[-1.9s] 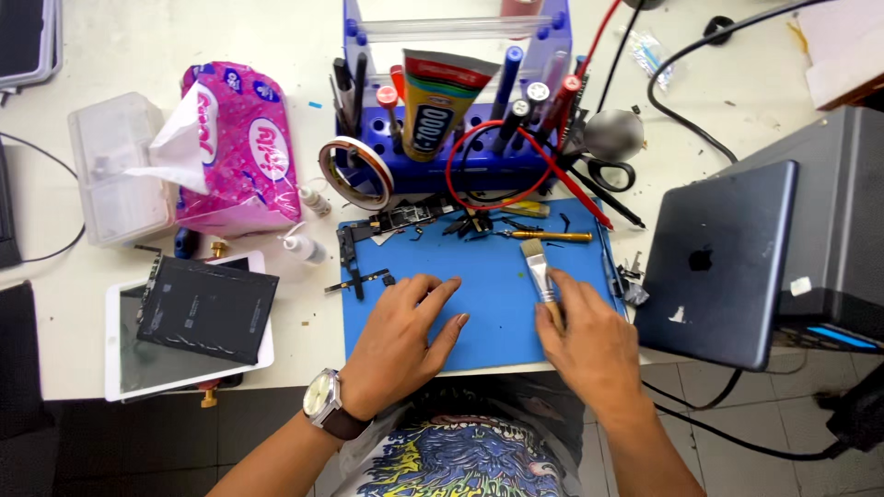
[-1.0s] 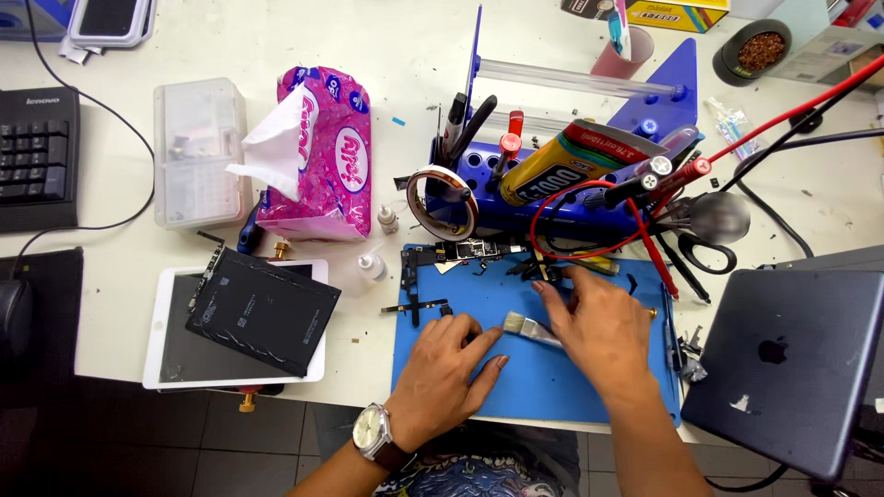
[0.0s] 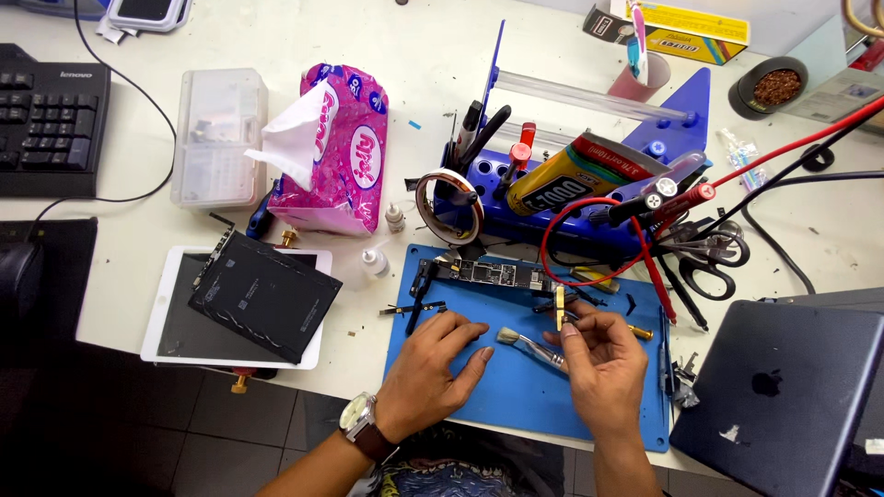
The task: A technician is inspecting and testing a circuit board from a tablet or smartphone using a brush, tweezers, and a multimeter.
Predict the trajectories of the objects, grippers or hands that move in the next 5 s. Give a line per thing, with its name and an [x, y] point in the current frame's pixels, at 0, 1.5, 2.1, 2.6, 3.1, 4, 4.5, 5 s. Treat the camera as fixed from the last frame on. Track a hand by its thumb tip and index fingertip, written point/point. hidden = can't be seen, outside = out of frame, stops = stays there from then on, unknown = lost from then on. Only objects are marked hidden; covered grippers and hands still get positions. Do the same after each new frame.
long narrow circuit board: [486, 273] [507, 280] [513, 282] [513, 282] [521, 301] [520, 310] [511, 299] [524, 319]
left hand: [490, 351]/[490, 326] [490, 283]/[492, 259] [498, 286]/[497, 260] [496, 289]/[502, 260] [503, 309]/[517, 292] [495, 312]/[502, 313] [496, 303]/[507, 305] [507, 318]/[524, 317]
right hand: [566, 328]/[571, 329] [585, 319]/[586, 301] [593, 316]/[592, 311] [588, 307]/[582, 302] [585, 342]/[607, 299] [612, 318]/[615, 290] [569, 312]/[573, 290] [597, 304]/[586, 304]

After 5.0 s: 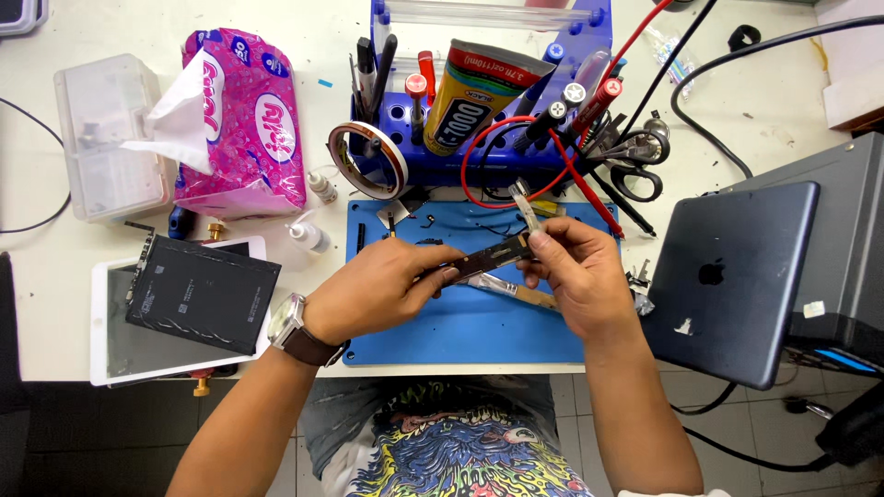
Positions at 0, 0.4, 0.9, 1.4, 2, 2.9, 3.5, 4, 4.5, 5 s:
long narrow circuit board: [467, 265] [468, 263] [462, 258] [459, 258] [462, 286] [463, 280] [475, 273] [477, 273] [488, 263] [490, 265]
left hand: [447, 267]/[467, 263] [439, 263]/[460, 256] [430, 241]/[456, 241] [433, 240]/[449, 242] [486, 299]/[484, 271] [480, 285]/[468, 258] [481, 280]/[468, 255] [482, 281]/[470, 254] [470, 269]/[471, 258] [471, 273]/[469, 264]
right hand: [536, 236]/[527, 238] [540, 264]/[531, 274] [528, 291]/[523, 290] [517, 308]/[518, 305] [517, 316]/[513, 298] [502, 272]/[500, 265] [499, 275]/[492, 264] [510, 273]/[506, 264] [504, 259]/[498, 264] [507, 259]/[499, 264]

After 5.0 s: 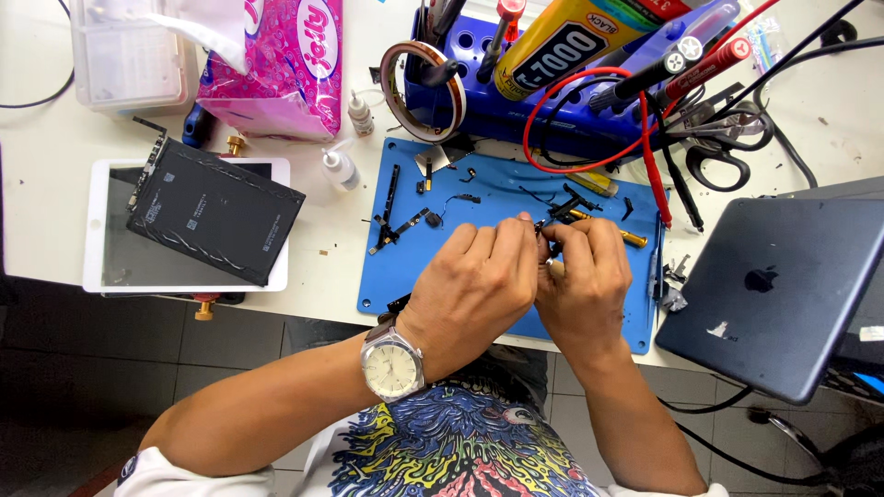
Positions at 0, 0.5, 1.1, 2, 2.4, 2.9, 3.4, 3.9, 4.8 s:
long narrow circuit board: [537, 235] [535, 236] [513, 236] [493, 229] [500, 232] [512, 246] [493, 232] [498, 223] [482, 221]
left hand: [520, 239]/[519, 229] [508, 247]/[516, 226] [508, 247]/[511, 215] [492, 242]/[498, 209] [496, 244]/[504, 208] [508, 252]/[526, 219] [492, 243]/[494, 209] [490, 226]/[497, 198] [475, 230]/[490, 195]
right hand: [552, 231]/[545, 235] [557, 242]/[549, 243] [561, 265]/[552, 264] [578, 232]/[590, 238] [583, 228]/[578, 247] [540, 255]/[560, 204] [576, 261]/[583, 223] [580, 271]/[574, 244] [519, 257]/[513, 253]

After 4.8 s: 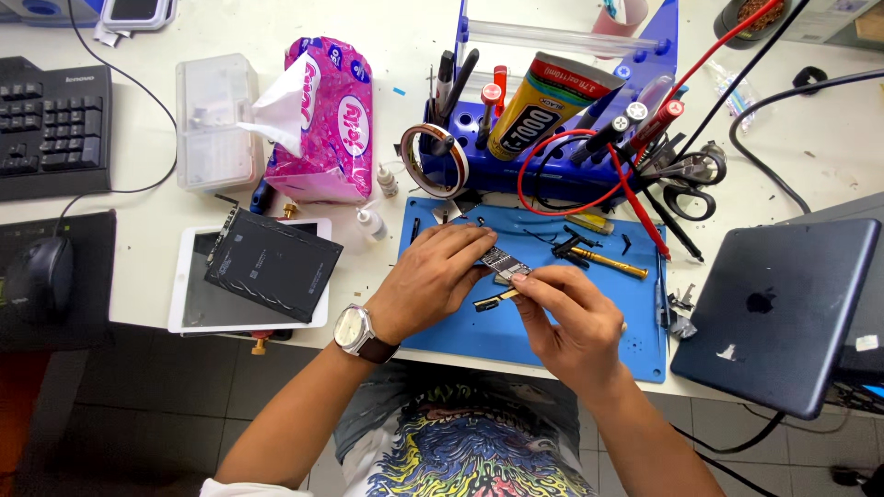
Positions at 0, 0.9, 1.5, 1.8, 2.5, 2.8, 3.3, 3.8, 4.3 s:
long narrow circuit board: [489, 257] [506, 297] [482, 324] [498, 301] [536, 332] [535, 342] [526, 323] [536, 317] [537, 322]
blue metal tweezers: [662, 290] [662, 290] [662, 290] [662, 290] [662, 290] [666, 291] [683, 279] [697, 270] [698, 277]
left hand: [486, 267]/[497, 237] [519, 282]/[525, 283] [501, 279]/[511, 287] [518, 273]/[517, 273] [564, 290]/[567, 303] [568, 299]/[567, 320] [558, 274]/[558, 300] [566, 273]/[565, 297] [570, 282]/[566, 304]
right hand: [519, 284]/[512, 280] [515, 312]/[518, 324] [578, 269]/[586, 258] [570, 281]/[583, 259] [645, 306]/[668, 287] [662, 316]/[675, 286] [670, 303]/[682, 279] [694, 287]/[709, 257] [690, 286]/[698, 276]

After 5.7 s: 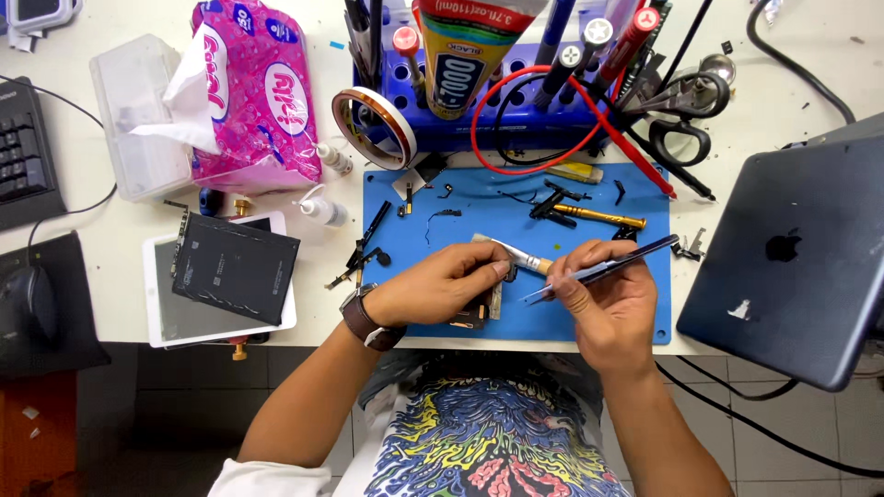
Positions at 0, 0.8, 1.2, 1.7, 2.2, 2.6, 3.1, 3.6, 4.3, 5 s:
long narrow circuit board: [467, 312] [462, 307] [462, 309] [461, 313] [460, 308] [460, 313] [457, 310] [456, 311] [459, 314] [445, 296]
blue metal tweezers: [602, 268] [594, 272] [586, 280] [581, 289] [581, 278] [572, 282] [566, 274] [562, 286] [554, 287] [510, 273]
left hand: [499, 267]/[510, 284] [496, 264]/[509, 282] [495, 262]/[509, 281] [499, 271]/[510, 288] [501, 270]/[512, 286] [499, 272]/[512, 286] [499, 270]/[513, 283] [496, 271]/[508, 285] [492, 272]/[494, 288] [476, 311]/[476, 268]
right hand: [558, 273]/[588, 264] [554, 280]/[569, 271] [551, 287]/[561, 280] [539, 287]/[548, 287] [546, 277]/[552, 278] [548, 279]/[554, 281] [541, 275]/[548, 277] [534, 282]/[538, 283] [544, 290]/[520, 278] [496, 284]/[497, 278]

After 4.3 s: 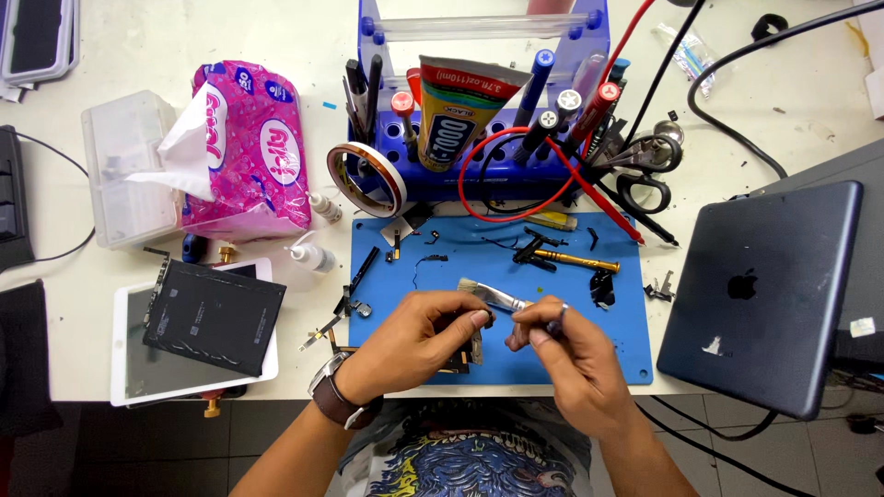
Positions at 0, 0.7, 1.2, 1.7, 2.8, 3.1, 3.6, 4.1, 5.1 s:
long narrow circuit board: [453, 359] [438, 342] [439, 320] [455, 324] [461, 311] [459, 311] [456, 311] [447, 298] [422, 317]
blue metal tweezers: [555, 323] [526, 315] [556, 355] [557, 312] [603, 302] [602, 302] [599, 303] [609, 307] [489, 488]
left hand: [485, 315]/[486, 332] [471, 355]/[468, 312] [431, 334]/[441, 305] [458, 333]/[462, 290] [424, 325]/[391, 267] [423, 324]/[393, 268] [422, 324]/[393, 268] [388, 297]/[400, 283] [410, 281]/[422, 264]
right hand: [536, 331]/[512, 321] [488, 328]/[489, 322] [512, 341]/[514, 337] [520, 321]/[521, 306] [560, 304]/[562, 289] [561, 303]/[563, 287] [559, 303]/[559, 288] [564, 310]/[557, 302] [453, 430]/[451, 415]

